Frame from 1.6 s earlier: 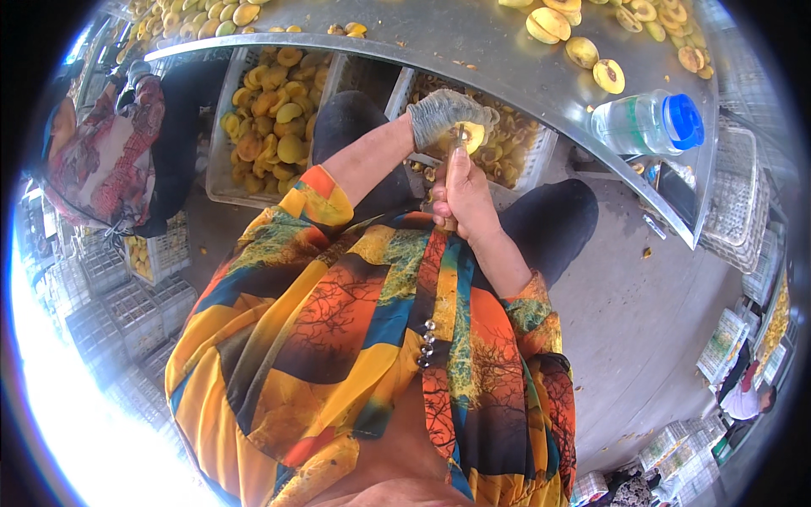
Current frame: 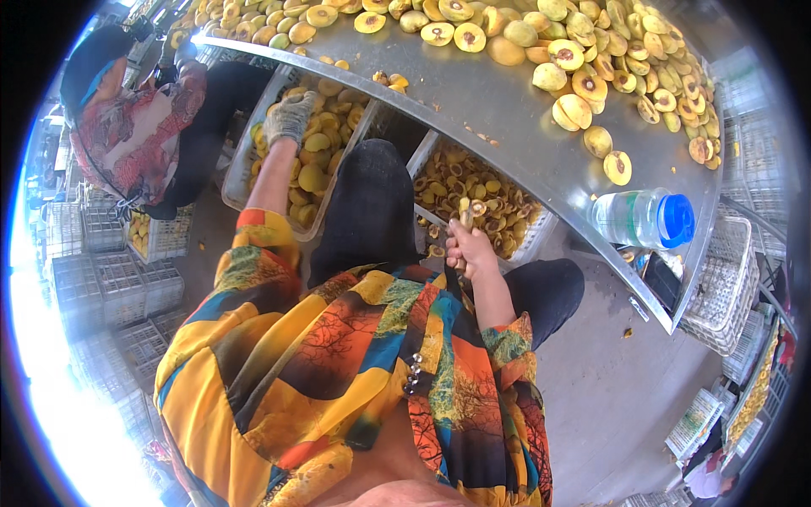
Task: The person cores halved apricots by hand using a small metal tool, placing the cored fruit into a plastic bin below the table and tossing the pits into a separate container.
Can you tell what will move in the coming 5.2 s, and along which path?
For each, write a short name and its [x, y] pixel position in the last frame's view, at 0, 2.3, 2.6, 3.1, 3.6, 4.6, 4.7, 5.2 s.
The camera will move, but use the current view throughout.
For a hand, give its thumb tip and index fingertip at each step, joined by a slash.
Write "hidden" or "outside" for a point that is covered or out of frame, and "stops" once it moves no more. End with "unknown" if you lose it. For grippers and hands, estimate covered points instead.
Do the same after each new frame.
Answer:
small metal coring tool: [465, 215] [500, 225] [501, 212] [487, 214] [485, 215] [458, 223] [456, 223] [452, 220]
yellow apricot half: [437, 33] [454, 216] [467, 201] [462, 200] [458, 199] [462, 207] [459, 212] [464, 207]
left hand: [309, 86]/[309, 91] [480, 166]/[482, 180] [471, 162]/[485, 178] [473, 205]/[482, 189] [462, 168]/[465, 184] [459, 198]/[475, 185] [477, 198]/[475, 193] [472, 189]/[473, 192]
right hand: [452, 217]/[452, 229] [480, 218]/[481, 220] [482, 209]/[481, 207] [468, 215]/[484, 213] [469, 208]/[467, 218] [446, 225]/[455, 235] [450, 228]/[452, 243] [457, 219]/[438, 242]

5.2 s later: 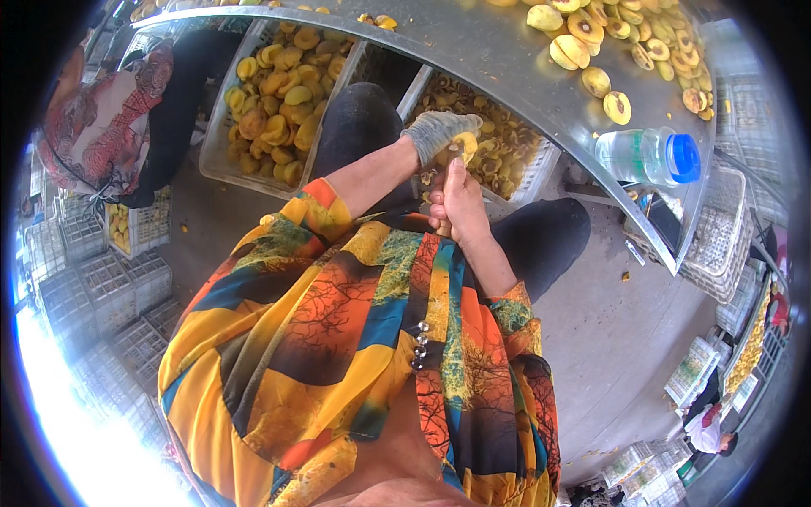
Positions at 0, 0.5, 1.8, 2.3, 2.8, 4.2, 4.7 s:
small metal coring tool: [454, 157] [455, 173] [466, 163] [470, 138] [461, 119] [516, 139] [466, 150]
yellow apricot half: [464, 146] [470, 154] [473, 136] [403, 95] [432, 118] hidden outside
yellow apricot half: outside outside outside outside outside [497, 110] [467, 121]
left hand: [471, 127]/[471, 130] [477, 143]/[478, 135] [482, 105]/[480, 116] [398, 55]/[406, 75] [424, 81]/[434, 92] [488, 102]/[492, 89] [455, 90]/[467, 104]
right hand: [460, 156]/[440, 182] [466, 163]/[442, 186] [484, 156]/[455, 174] [446, 144]/[463, 144] [450, 126]/[465, 129] [494, 126]/[488, 122] [455, 161]/[473, 172]

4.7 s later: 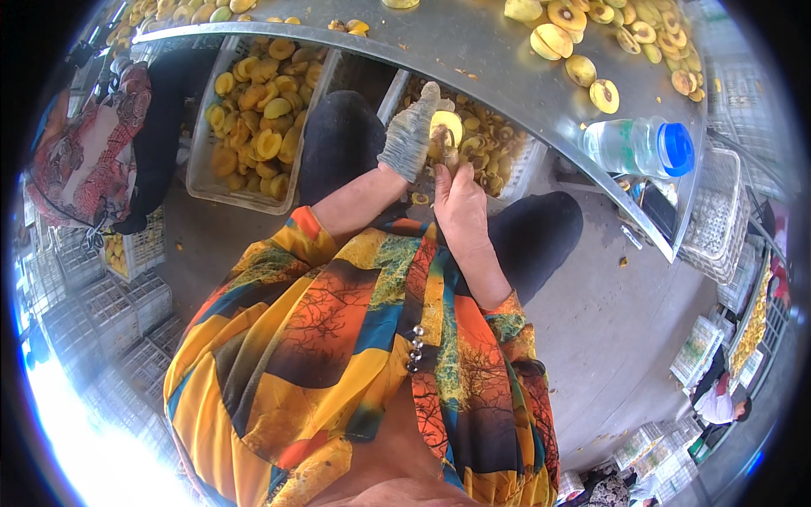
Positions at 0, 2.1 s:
left hand: [433, 93]/[446, 106] [255, 83]/[248, 91]

